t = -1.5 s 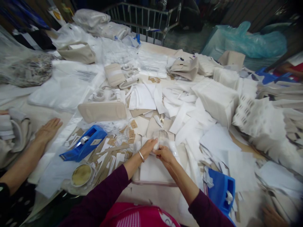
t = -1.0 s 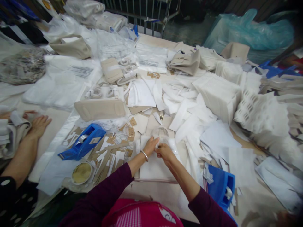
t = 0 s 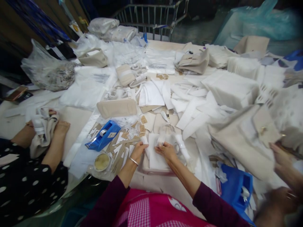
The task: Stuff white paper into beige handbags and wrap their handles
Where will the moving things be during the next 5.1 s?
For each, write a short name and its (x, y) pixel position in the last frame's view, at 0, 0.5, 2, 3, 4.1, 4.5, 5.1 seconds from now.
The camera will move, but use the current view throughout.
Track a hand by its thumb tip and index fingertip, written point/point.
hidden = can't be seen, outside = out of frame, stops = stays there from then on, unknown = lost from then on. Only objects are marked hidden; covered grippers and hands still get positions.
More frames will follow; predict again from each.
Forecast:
beige handbag: (160, 158) (162, 162) (165, 163) (160, 169) (170, 172) hidden hidden
white foam wrapping strip: (144, 141) (142, 167) (159, 149) (154, 150) hidden hidden hidden
left hand: (149, 144)/(146, 144) (150, 169)/(154, 164) (159, 145)/(159, 148) (157, 151)/(160, 150) (161, 155)/(158, 155) unknown
right hand: (158, 145)/(160, 145) (158, 146)/(159, 145) (161, 154)/(157, 150) (158, 147)/(158, 145) (132, 147)/(130, 149) (131, 149)/(130, 149) (128, 146)/(127, 148)

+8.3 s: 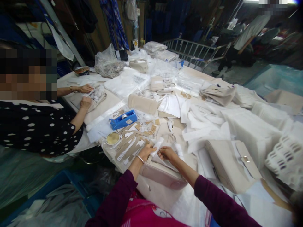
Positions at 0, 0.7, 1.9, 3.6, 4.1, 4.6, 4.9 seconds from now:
white foam wrapping strip: (157, 146) (155, 145) (152, 141) hidden (161, 147) (159, 144) (160, 145)
right hand: (160, 153)/(160, 152) (158, 146)/(157, 147) (157, 146)/(157, 148) outside outside (161, 148)/(161, 150) (160, 149)/(161, 151)

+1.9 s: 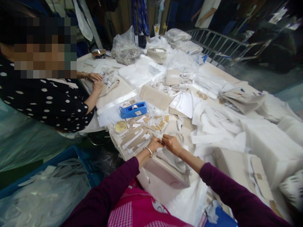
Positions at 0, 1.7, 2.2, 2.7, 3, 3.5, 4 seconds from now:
white foam wrapping strip: (160, 136) hidden (169, 144) (167, 141) stops
right hand: (165, 142)/(163, 144) outside outside (169, 145)/(168, 147) (167, 146)/(167, 148) (165, 149)/(167, 148) (166, 146)/(168, 144)

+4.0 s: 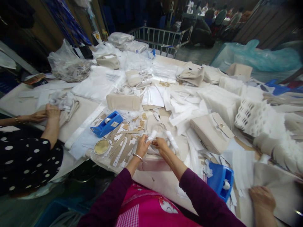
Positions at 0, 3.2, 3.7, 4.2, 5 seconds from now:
beige handbag: (158, 156) (166, 153) (162, 151) (164, 149) (185, 148)
right hand: (152, 141)/(153, 139) (172, 144)/(172, 144) (170, 141)/(171, 140) (155, 147)/(151, 141) (214, 157)/(201, 151)

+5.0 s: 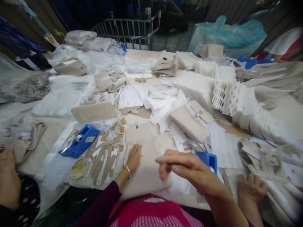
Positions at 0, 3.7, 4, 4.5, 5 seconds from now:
thin white paper sheet: (222, 139) (221, 128) (235, 131) (177, 127) (139, 151)
right hand: (177, 168)/(164, 162) (241, 124)/(239, 125) (281, 122)/(276, 122) (172, 141)/(167, 137) (135, 164)/(135, 166)

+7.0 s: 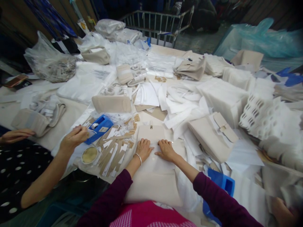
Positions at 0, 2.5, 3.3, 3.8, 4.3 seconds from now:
thin white paper sheet: (156, 154) hidden hidden hidden (159, 159)
right hand: (156, 153)/(159, 146) (181, 154)/(179, 151) unknown

